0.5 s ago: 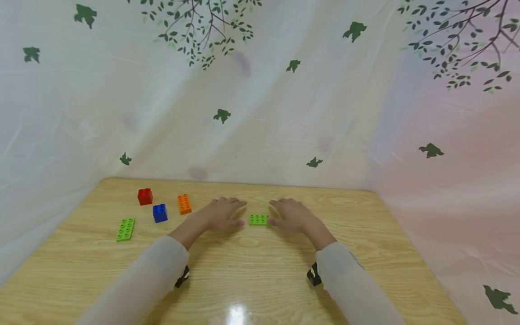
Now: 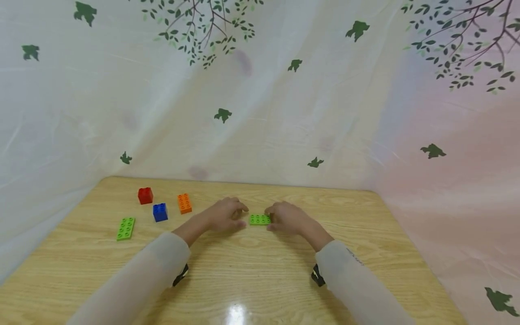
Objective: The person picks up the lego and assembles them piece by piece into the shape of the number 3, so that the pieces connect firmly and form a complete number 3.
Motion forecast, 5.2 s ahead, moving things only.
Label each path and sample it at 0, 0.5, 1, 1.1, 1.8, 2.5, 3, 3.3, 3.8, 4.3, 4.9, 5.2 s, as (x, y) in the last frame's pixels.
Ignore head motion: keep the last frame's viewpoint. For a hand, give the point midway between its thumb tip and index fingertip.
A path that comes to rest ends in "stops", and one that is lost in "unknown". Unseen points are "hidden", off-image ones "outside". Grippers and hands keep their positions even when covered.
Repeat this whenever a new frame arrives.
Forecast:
flat green lego plate: (260, 219) (260, 220) (260, 220) (260, 220) (259, 226) (260, 236) (259, 245) (258, 247) stops
left hand: (248, 217) (253, 220) (254, 223) (254, 223) (252, 229) (252, 239) (250, 247) (249, 249) (247, 252) stops
right hand: (266, 220) (267, 221) (267, 222) (267, 222) (266, 228) (268, 240) (268, 249) (268, 250) (265, 252) stops

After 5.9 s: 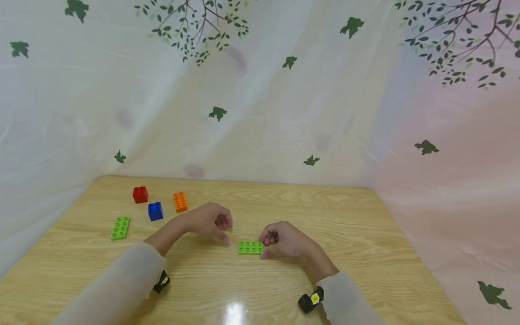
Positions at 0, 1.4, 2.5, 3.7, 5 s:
blue square lego brick: (155, 211) (155, 211) (155, 211) (160, 202) (189, 202)
left hand: (230, 234) (156, 203) (158, 209) (163, 201) (190, 201)

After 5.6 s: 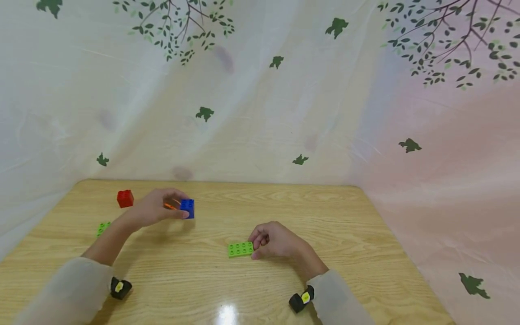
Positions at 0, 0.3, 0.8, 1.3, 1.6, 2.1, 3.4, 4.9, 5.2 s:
blue square lego brick: (188, 209) (193, 211) (209, 219) (223, 227) (232, 231) (238, 239) (244, 241) stops
left hand: (189, 208) (195, 210) (212, 218) (226, 227) (234, 231) (238, 238) (243, 242) stops

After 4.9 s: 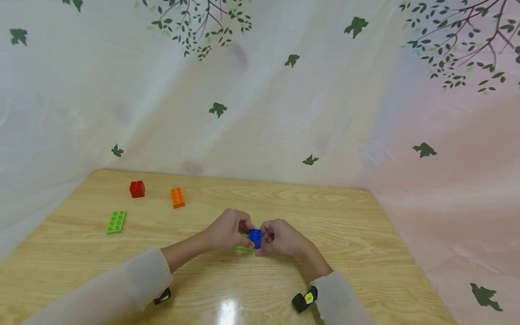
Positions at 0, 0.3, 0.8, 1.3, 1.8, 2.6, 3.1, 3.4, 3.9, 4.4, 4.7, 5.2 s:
left hand: (254, 241) (253, 242) (252, 241) (251, 242) (251, 242) (252, 241) (241, 228) (227, 215) (196, 197) (182, 193) (180, 195) (180, 200)

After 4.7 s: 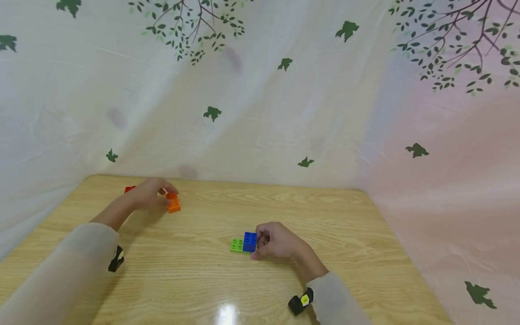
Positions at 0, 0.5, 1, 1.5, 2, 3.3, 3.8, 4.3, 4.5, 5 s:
flat green lego plate: (241, 246) (241, 246) (241, 245) (241, 245) (241, 246) (241, 246) (241, 246) (241, 246) (241, 247) (234, 234)
blue square lego brick: (250, 242) (250, 241) (250, 242) (249, 241) (250, 242) (249, 241) (249, 241) (249, 241) (250, 242) (243, 231)
orange rectangular lego brick: (173, 202) (172, 204) (172, 205) (172, 206) (176, 202) (210, 199) (227, 211) (236, 221) (238, 223) (227, 213)
left hand: (175, 198) (175, 203) (174, 205) (173, 209) (180, 204) (213, 202) (229, 213) (238, 223) (239, 226) (232, 218)
right hand: (256, 252) (255, 252) (255, 252) (255, 252) (256, 252) (254, 251) (255, 250) (254, 251) (254, 250) (246, 239)

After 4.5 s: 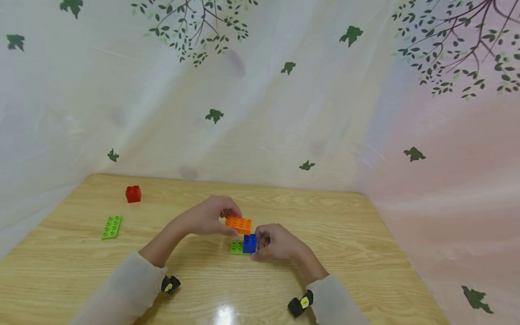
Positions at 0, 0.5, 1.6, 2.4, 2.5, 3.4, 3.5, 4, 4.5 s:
flat green lego plate: (241, 249) (234, 236) stops
blue square lego brick: (250, 244) (243, 233) stops
orange rectangular lego brick: (239, 225) (232, 216) (237, 221) stops
left hand: (240, 228) (233, 219) (239, 223) (240, 227) stops
right hand: (254, 252) (247, 241) stops

